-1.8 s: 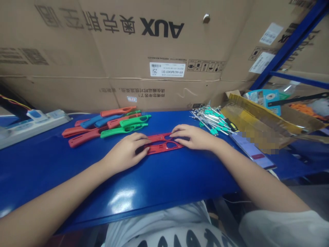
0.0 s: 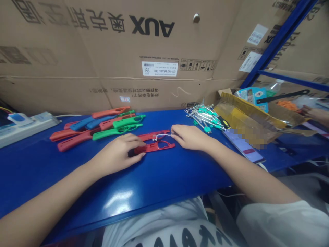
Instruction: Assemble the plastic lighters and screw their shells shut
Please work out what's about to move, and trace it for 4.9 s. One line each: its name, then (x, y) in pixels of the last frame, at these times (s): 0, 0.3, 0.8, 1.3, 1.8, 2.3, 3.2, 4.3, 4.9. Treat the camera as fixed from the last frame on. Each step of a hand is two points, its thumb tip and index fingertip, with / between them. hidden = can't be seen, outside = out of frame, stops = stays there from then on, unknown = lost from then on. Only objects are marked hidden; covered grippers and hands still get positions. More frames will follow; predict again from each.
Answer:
red lighter shell half: (151, 148) (151, 148) (150, 150) (150, 153) (148, 151) (148, 151) (148, 152) stops
metal igniter tube with wires and green collar: (175, 134) (175, 132) (177, 135) (172, 140) (174, 148) stops
left hand: (145, 153)/(148, 148) (145, 148)/(147, 142) (143, 154)/(149, 149) (152, 157)/(154, 151) (148, 151)/(148, 153) (147, 150)/(150, 145) (148, 152)/(153, 150) (148, 152)/(154, 149) (149, 153)/(156, 149)
right hand: (173, 136)/(175, 137) (173, 133)/(173, 134) (173, 136)/(173, 135) (171, 141)/(169, 142) (171, 151)/(168, 151) (172, 152)/(169, 152) (176, 152)/(170, 152) (177, 149)/(174, 151) (163, 149)/(163, 146)

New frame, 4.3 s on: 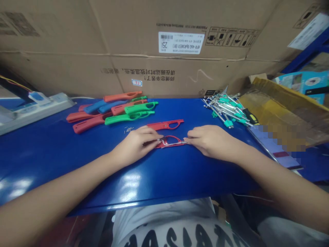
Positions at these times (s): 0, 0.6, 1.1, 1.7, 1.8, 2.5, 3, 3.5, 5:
metal igniter tube with wires and green collar: (190, 142) (190, 142) (192, 143) (194, 141) (195, 142) (195, 142) (195, 142) (196, 143) (197, 145)
left hand: (160, 142)/(166, 139) (160, 143)/(168, 140) (163, 149)/(170, 139) (161, 149)/(169, 142) (162, 150)/(169, 143) (161, 150)/(169, 142) (161, 150)/(171, 138) (161, 149)/(168, 142) (162, 151)/(169, 145)
right hand: (192, 142)/(188, 144) (177, 140)/(176, 137) (172, 142)/(169, 141) (174, 141)/(173, 141) (174, 142)/(172, 141) (175, 142)/(172, 142) (176, 140)/(173, 139) (175, 141)/(173, 140) (176, 144)/(176, 145)

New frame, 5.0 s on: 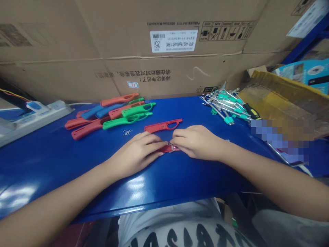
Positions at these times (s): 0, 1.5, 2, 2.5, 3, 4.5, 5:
metal igniter tube with wires and green collar: (197, 144) (198, 146) (198, 147) (198, 147) (198, 146) (190, 140) (193, 143)
left hand: (162, 153)/(168, 147) (163, 155)/(169, 149) (163, 156)/(169, 150) (164, 156)/(171, 148) (164, 156)/(171, 148) (170, 153)/(169, 150) (169, 150)/(167, 148)

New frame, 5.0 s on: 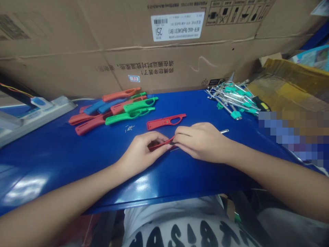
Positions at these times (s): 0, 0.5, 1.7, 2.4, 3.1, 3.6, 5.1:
left hand: (172, 146)/(170, 143) (171, 147)/(170, 144) (169, 139)/(168, 141) (171, 142)/(170, 145) (164, 135)/(166, 146) (166, 138)/(165, 150) (169, 145)/(172, 145)
right hand: (177, 144)/(179, 143) (179, 143)/(178, 144) (173, 138)/(175, 137) (173, 141)/(177, 141) (172, 138)/(180, 140) (171, 139)/(180, 144) (174, 144)/(178, 143)

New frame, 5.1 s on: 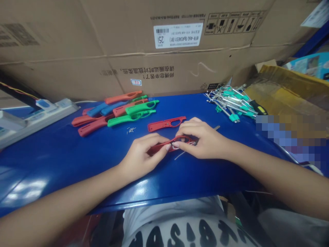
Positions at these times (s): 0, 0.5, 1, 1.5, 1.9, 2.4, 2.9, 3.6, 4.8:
red lighter shell half: (168, 144) (168, 145) (168, 145) (165, 144) (161, 143) (162, 144) (162, 146) (163, 147) (165, 147)
metal igniter tube with wires and green collar: (195, 139) (195, 141) (197, 142) (193, 141) (190, 137) (190, 134) (191, 140) (192, 144) (192, 143)
left hand: (169, 147)/(172, 146) (170, 148)/(172, 147) (169, 142)/(170, 146) (169, 139)/(164, 149) (163, 139)/(161, 143) (162, 141)/(166, 138) (161, 148)/(169, 140) (163, 148)/(171, 141) (164, 150)/(173, 142)
right hand: (174, 146)/(179, 144) (173, 147)/(174, 147) (173, 142)/(173, 142) (176, 142)/(177, 129) (190, 142)/(187, 139) (190, 137)/(186, 138) (192, 141)/(189, 142) (191, 143)/(194, 147) (188, 144)/(190, 145)

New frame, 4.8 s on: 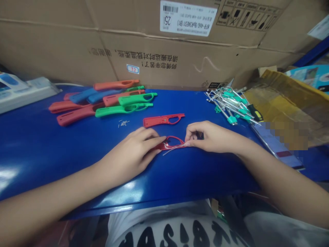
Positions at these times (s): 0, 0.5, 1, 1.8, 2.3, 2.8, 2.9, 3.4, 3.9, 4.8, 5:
red lighter shell half: (160, 145) (159, 142) (160, 143) (159, 144) (161, 144) (162, 147) (161, 147) (162, 147) (161, 148) (163, 152) (163, 152)
metal igniter tube with wires and green collar: (190, 143) (191, 139) (191, 139) (189, 143) (192, 142) (193, 145) (193, 145) (193, 145) (193, 144) (196, 147) (196, 146)
small green plastic trigger: (218, 110) (217, 111) (216, 112) (213, 114) (212, 114) (195, 119) (194, 120) (196, 124) (195, 124) (191, 123) (191, 123)
left hand: (159, 149)/(169, 140) (159, 146)/(168, 144) (161, 148)/(168, 146) (161, 149)/(168, 147) (159, 150)/(167, 148) (159, 151)/(167, 148) (158, 151)/(166, 147) (158, 149)/(164, 142) (162, 151)/(165, 145) (164, 156)/(167, 151) (164, 157)/(166, 152)
right hand: (185, 144)/(188, 145) (195, 120)/(195, 121) (217, 115)/(211, 111) (184, 150)/(180, 151) (207, 114)/(208, 107) (197, 124)/(193, 119) (196, 125)/(194, 120) (203, 125)/(194, 126) (175, 144)/(178, 144) (175, 145)/(176, 149) (175, 144)/(175, 149)

